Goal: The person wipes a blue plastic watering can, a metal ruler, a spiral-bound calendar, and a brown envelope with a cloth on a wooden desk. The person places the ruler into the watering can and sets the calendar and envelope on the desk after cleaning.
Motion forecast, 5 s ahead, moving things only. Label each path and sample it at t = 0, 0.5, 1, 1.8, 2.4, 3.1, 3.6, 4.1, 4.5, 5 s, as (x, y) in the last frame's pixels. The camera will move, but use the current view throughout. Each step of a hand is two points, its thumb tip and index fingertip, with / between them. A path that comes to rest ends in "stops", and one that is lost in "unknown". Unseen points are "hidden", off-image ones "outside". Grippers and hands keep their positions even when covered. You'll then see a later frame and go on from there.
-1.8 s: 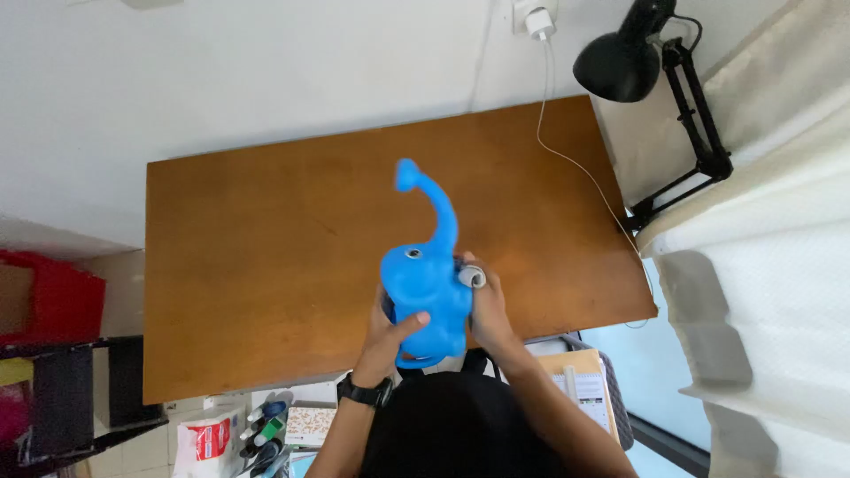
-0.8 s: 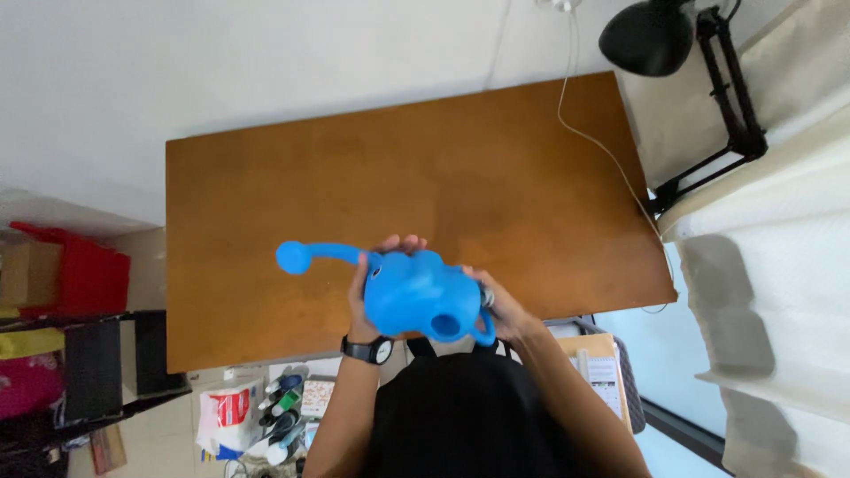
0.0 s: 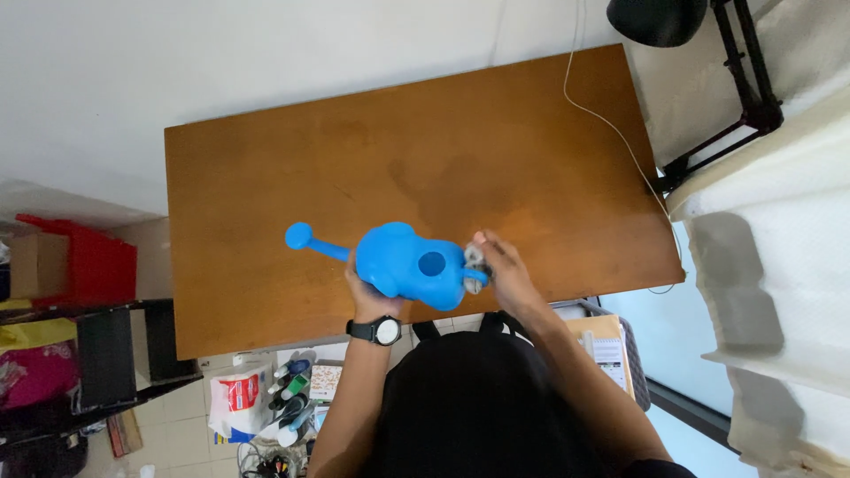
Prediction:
blue elephant watering can: (404, 266) (400, 250) (404, 245) (389, 236) (411, 256) (399, 234) (397, 255) (403, 245) (429, 258) (421, 255)
small grey cloth: (474, 267) (471, 243) (454, 230) (445, 264) (410, 219) (429, 264) (472, 242) (459, 243) (459, 219) (402, 244)
left hand: (353, 236)/(369, 234) (346, 244)/(369, 241) (353, 237)/(359, 244) (333, 239)/(351, 235) (367, 243)/(374, 250) (346, 246)/(367, 239) (348, 232)/(376, 227) (393, 241)/(415, 224) (441, 271)/(409, 222) (433, 282)/(396, 227)
right hand: (481, 233)/(470, 249) (465, 262)/(465, 252) (454, 272)/(443, 260) (468, 292)/(430, 279) (422, 263)/(403, 236) (441, 287)/(420, 278) (448, 268)/(450, 232) (458, 293)/(455, 255) (469, 241)/(450, 212) (397, 273)/(380, 260)

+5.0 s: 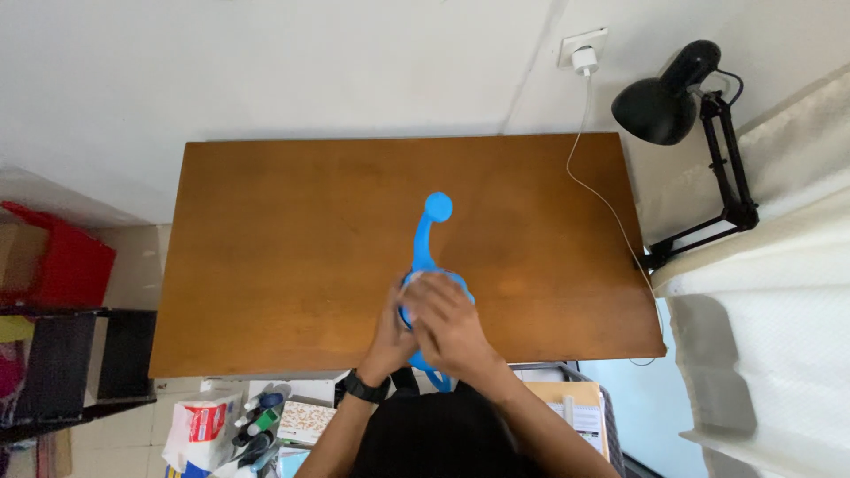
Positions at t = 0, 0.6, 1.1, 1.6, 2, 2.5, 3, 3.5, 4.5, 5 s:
blue elephant watering can: (432, 299) (382, 299) (398, 296) (420, 280) (402, 206) (381, 168) (385, 156) stops
small grey cloth: (410, 285) (455, 294) (471, 295) stops
metal ruler: (568, 410) (568, 410) (568, 410) (568, 410) (568, 410) (568, 410) (568, 410) (568, 410) (568, 410) (634, 456)
left hand: (439, 327)/(409, 269) (385, 287)/(355, 270) (397, 292)/(370, 270) (340, 264)/(334, 260) (366, 261)/(363, 261) (377, 215)/(373, 215) (396, 201)/(382, 197) (390, 250)/(375, 241) (499, 477)/(506, 472) (543, 475)/(550, 457)
right hand: (411, 314)/(397, 299) (450, 292)/(444, 282) (407, 323)/(434, 297) (442, 280)/(461, 246) (411, 184)/(417, 182) (390, 152)/(393, 157) (403, 139)/(400, 147) (429, 203)/(425, 203) outside (563, 474)/(580, 469)

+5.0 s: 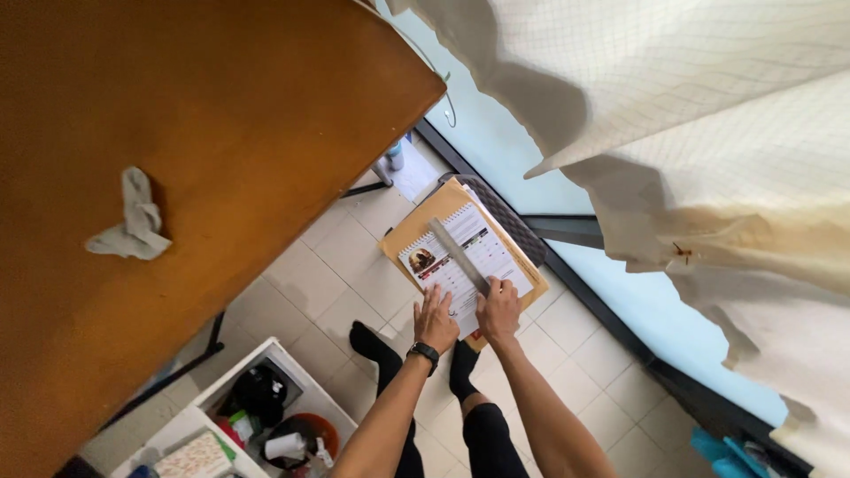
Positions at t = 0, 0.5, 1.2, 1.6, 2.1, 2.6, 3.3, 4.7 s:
small grey cloth: (134, 223) (134, 223) (134, 223) (134, 223) outside outside outside outside
metal ruler: (460, 258) (466, 258) (117, 406) outside outside outside outside outside
left hand: (449, 320)/(450, 294) (451, 307)/(442, 283) (82, 437)/(109, 425) outside outside outside outside outside
right hand: (479, 296)/(491, 278) (479, 301)/(484, 302) (164, 432)/(180, 431) (86, 294)/(115, 247) outside outside outside outside

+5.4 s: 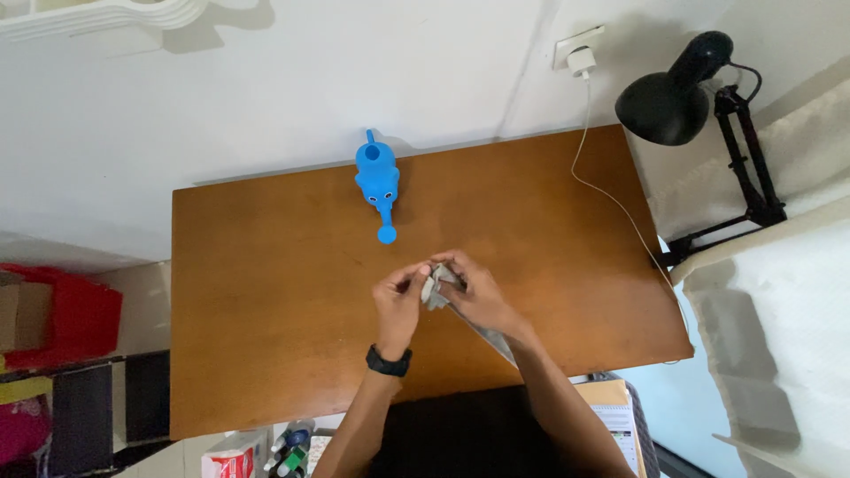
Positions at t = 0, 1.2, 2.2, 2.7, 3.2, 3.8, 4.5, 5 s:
small grey cloth: (438, 285) (463, 276) (449, 301) (444, 306) (477, 309) (456, 331) (477, 312) (477, 312)
metal ruler: (474, 323) (441, 280) (439, 286) (442, 281) (383, 251) (415, 265) (421, 213) (355, 68)
left hand: (428, 266)/(429, 263) (398, 261)/(400, 255) (409, 265)/(409, 260) (395, 256)/(398, 256) (371, 248)/(370, 247) (401, 262)/(399, 260) (431, 235)/(411, 218) (372, 176)/(349, 162)
right hand: (436, 289)/(432, 259) (472, 298)/(457, 287) (451, 298)/(450, 286) (448, 297)/(447, 296) (484, 309)/(479, 304) (464, 327)/(458, 322) (442, 255)/(440, 253) (397, 127)/(397, 135)

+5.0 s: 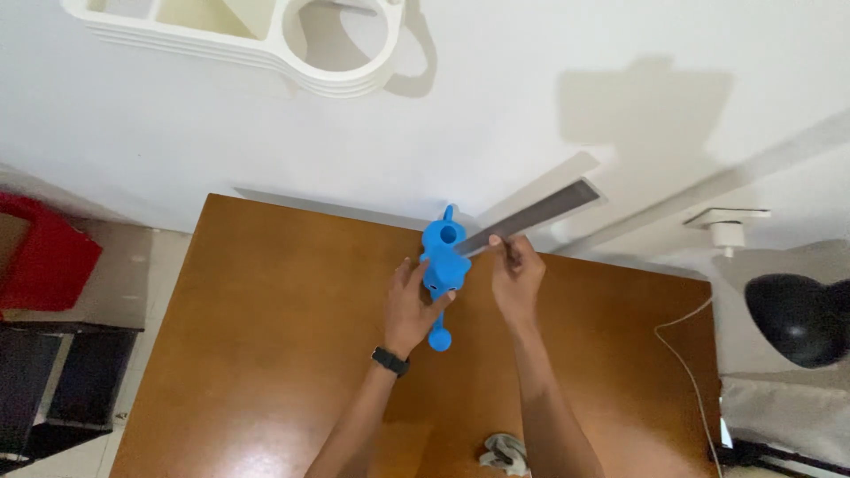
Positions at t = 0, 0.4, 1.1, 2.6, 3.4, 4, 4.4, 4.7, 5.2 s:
metal ruler: (527, 219) (501, 200) (472, 199) (452, 179) stops
left hand: (453, 289)/(428, 257) (447, 282)/(436, 247) (444, 280)/(437, 244) outside outside outside outside outside outside
right hand: (498, 240)/(496, 249) (479, 219)/(473, 222) (462, 224)/(465, 217) outside outside outside outside outside outside

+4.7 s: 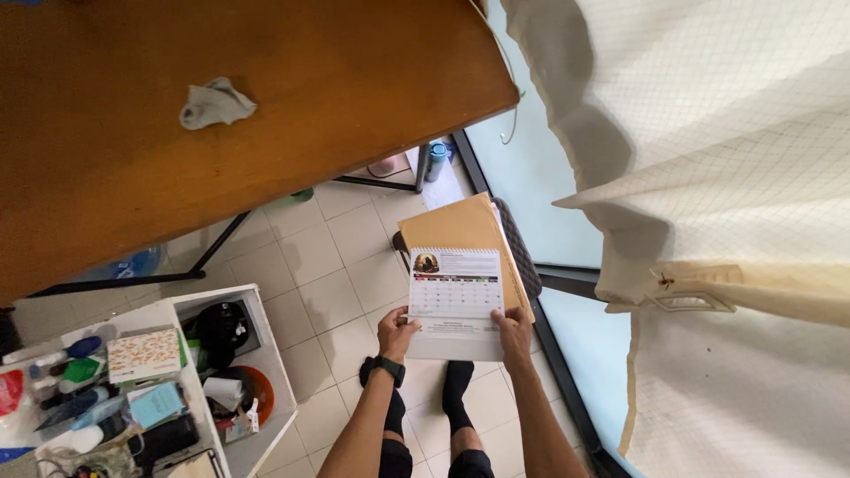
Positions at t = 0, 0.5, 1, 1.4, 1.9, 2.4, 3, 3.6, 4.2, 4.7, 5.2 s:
small grey cloth: (215, 105) (215, 105) (215, 105) (215, 105) (200, 105) outside outside outside hidden hidden outside
spiral-bound calendar: (454, 301) (341, 357) (51, 393) (25, 196) outside outside outside outside outside outside outside
left hand: (422, 322)/(414, 308) (305, 394)/(293, 371) outside outside outside outside outside outside outside outside outside/(7, 69)
right hand: (493, 310)/(502, 312) (420, 346)/(422, 350) (235, 308)/(255, 312) (179, 143)/(201, 166) (210, 115)/(212, 105) outside outside outside outside outside outside

